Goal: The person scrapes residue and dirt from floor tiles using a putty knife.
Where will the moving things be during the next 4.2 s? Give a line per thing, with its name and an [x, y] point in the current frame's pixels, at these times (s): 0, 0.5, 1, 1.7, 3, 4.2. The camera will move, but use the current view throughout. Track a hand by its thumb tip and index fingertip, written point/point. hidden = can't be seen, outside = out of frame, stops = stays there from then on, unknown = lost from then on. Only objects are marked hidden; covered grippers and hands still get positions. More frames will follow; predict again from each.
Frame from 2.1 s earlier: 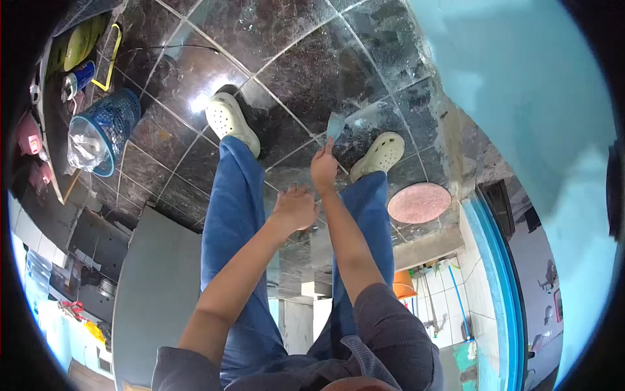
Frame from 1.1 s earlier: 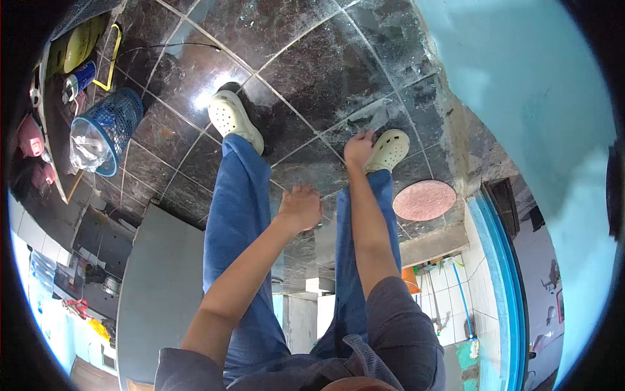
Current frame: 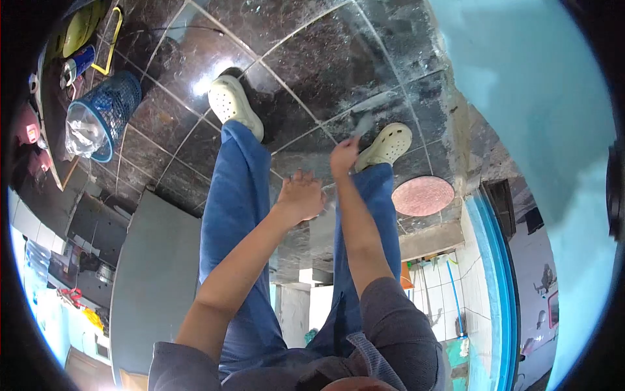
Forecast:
metal putty knife: [361, 129] [387, 119] [357, 132] [368, 117] [373, 112] [344, 47]
right hand: [347, 137]/[359, 131] [373, 130]/[383, 124] [346, 147]/[354, 138] [354, 132]/[367, 124] [363, 125]/[375, 117] [346, 71]/[351, 52]

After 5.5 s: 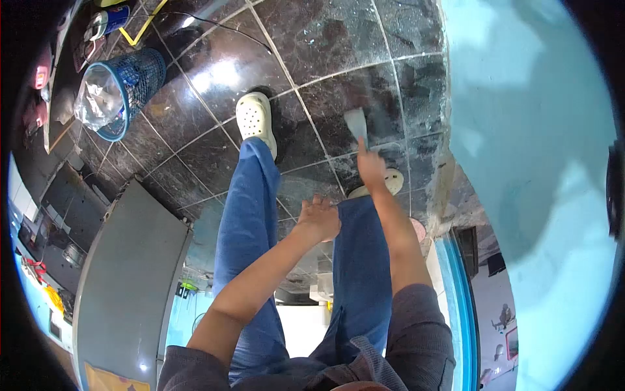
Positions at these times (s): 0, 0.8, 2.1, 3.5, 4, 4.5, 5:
metal putty knife: [358, 129] [320, 108] [288, 91] [255, 65] [310, 114] [302, 118] [174, 91]
thin black wire: [221, 24] [221, 24] [221, 24] [221, 24] [221, 24] [193, 42] [76, 72]
left hand: [336, 222]/[329, 213] [328, 219]/[316, 215] [318, 232]/[313, 222] [304, 242]/[302, 234] [228, 45]/[227, 26] [201, 38]/[198, 36] [48, 91]/[51, 86]
right hand: [363, 156]/[363, 136] [324, 136]/[323, 114] [300, 119]/[295, 100] [260, 91]/[260, 73] [314, 138]/[315, 118] [305, 143]/[309, 124] [177, 111]/[185, 121]

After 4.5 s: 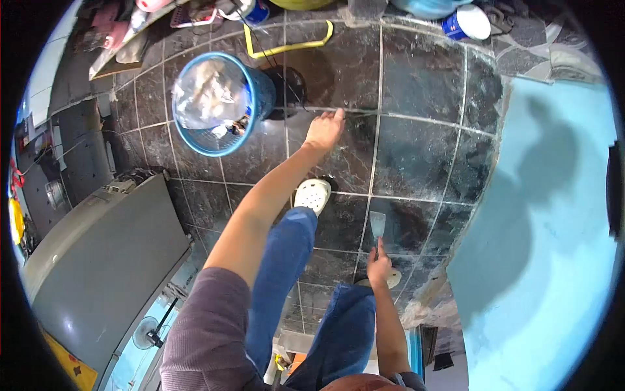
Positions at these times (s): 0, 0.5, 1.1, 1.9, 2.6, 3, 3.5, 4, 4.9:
metal putty knife: [378, 230] [354, 199] [282, 126] [308, 159] [331, 201] [362, 202] [368, 198] [374, 196] [378, 189]
blue plastic waste basket: [221, 104] [221, 104] [221, 104] [221, 104] [350, 77] [500, 52] [536, 23] [531, 36] [508, 21]
thin black wire: [317, 109] [230, 55] [230, 32] [281, 34] stops
left hand: [339, 123]/[337, 117] [180, 39]/[181, 36] [219, 24]/[220, 23] [179, 125]/[182, 123] [302, 103]/[303, 94] [468, 54]/[463, 53] [520, 14]/[515, 15] [510, 29]/[508, 30] outside
right hand: [373, 249]/[381, 236] [354, 221]/[349, 227] [294, 150]/[288, 153] [306, 188]/[302, 202] [322, 222]/[323, 227] [350, 222]/[345, 226] [360, 217]/[353, 221] [366, 217]/[358, 219] [370, 210]/[364, 211]

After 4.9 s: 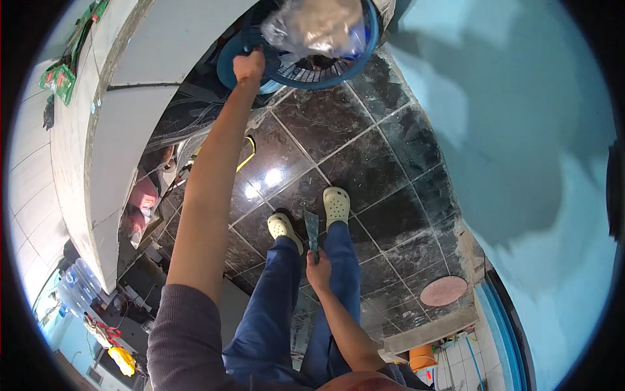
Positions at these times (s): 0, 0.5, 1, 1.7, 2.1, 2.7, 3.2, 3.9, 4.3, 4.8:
metal putty knife: [312, 235] [314, 238] [311, 235] [284, 249] [248, 235] [213, 224] [194, 216] [205, 243] [210, 240] [176, 263]
blue plastic waste basket: [312, 37] [311, 130] [229, 208] [158, 223] [157, 218] stops
left hand: [258, 47]/[257, 54] [274, 173]/[277, 175] [231, 236]/[235, 233] [162, 228]/[166, 222] [262, 303]/[267, 301] [267, 293]/[272, 287] [252, 292]/[256, 286] [234, 291]/[237, 283] [247, 290]/[251, 283] [212, 286]/[217, 281]
right hand: [309, 250]/[315, 248] [311, 254]/[317, 253] [311, 251]/[313, 253] [284, 265]/[291, 259] [252, 248]/[252, 237] [217, 231]/[218, 224] [199, 223]/[201, 218] [210, 245]/[208, 241] [215, 243]/[211, 238] [180, 270]/[177, 261]

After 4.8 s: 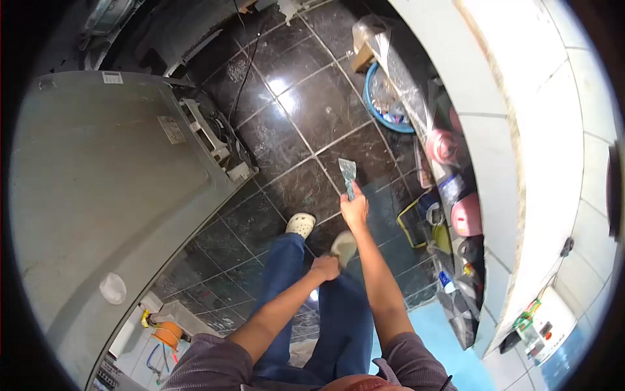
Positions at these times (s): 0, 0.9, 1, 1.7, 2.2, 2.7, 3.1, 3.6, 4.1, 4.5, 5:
metal putty knife: [349, 176] [297, 55] [284, 49] [257, 34] [257, 35] [254, 35] [291, 69] [348, 141] [333, 127] [346, 190] [342, 247]
left hand: [336, 265]/[334, 259] [369, 141]/[364, 139] [364, 133]/[358, 132] [350, 116]/[368, 126] [380, 142]/[367, 131] [377, 131]/[365, 112] [381, 149]/[375, 144] [352, 217]/[349, 212] [336, 214]/[334, 209] [325, 240]/[323, 235] [319, 297]/[321, 292]
right hand: [345, 194]/[353, 180] [300, 66]/[301, 60] [287, 57]/[289, 50] [255, 41]/[258, 43] [259, 42]/[260, 40] [254, 44]/[256, 47] [291, 79]/[295, 75] [351, 156]/[352, 145] [334, 144]/[337, 133] [347, 206]/[351, 194] [340, 260]/[343, 250]

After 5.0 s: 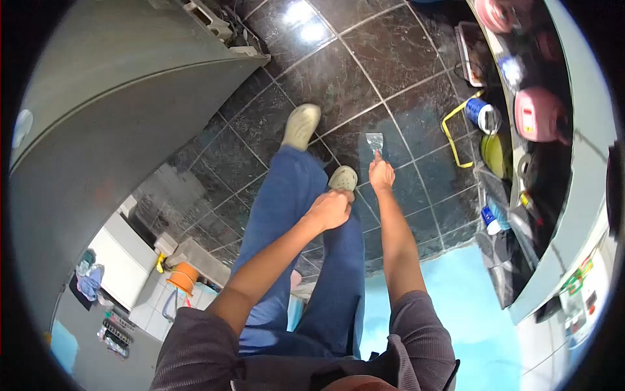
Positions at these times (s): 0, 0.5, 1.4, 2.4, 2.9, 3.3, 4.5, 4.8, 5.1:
metal putty knife: [376, 146] [375, 141] [378, 158] [409, 140] [420, 161] [420, 164] [452, 168] [391, 200] [391, 203]
left hand: [345, 204]/[348, 198] [313, 217]/[317, 208] [320, 219]/[323, 209] [329, 218]/[332, 210] [331, 217]/[335, 209] [335, 215]/[338, 207] [339, 214]/[343, 208] [347, 228]/[352, 221] [343, 237]/[350, 231]
right hand: [373, 162]/[378, 150] [361, 151]/[371, 146] [367, 164]/[376, 162] [395, 149]/[405, 144] [405, 166]/[414, 162] [411, 170]/[415, 167] [443, 171]/[447, 168] [377, 209]/[388, 204] [378, 210]/[388, 207]

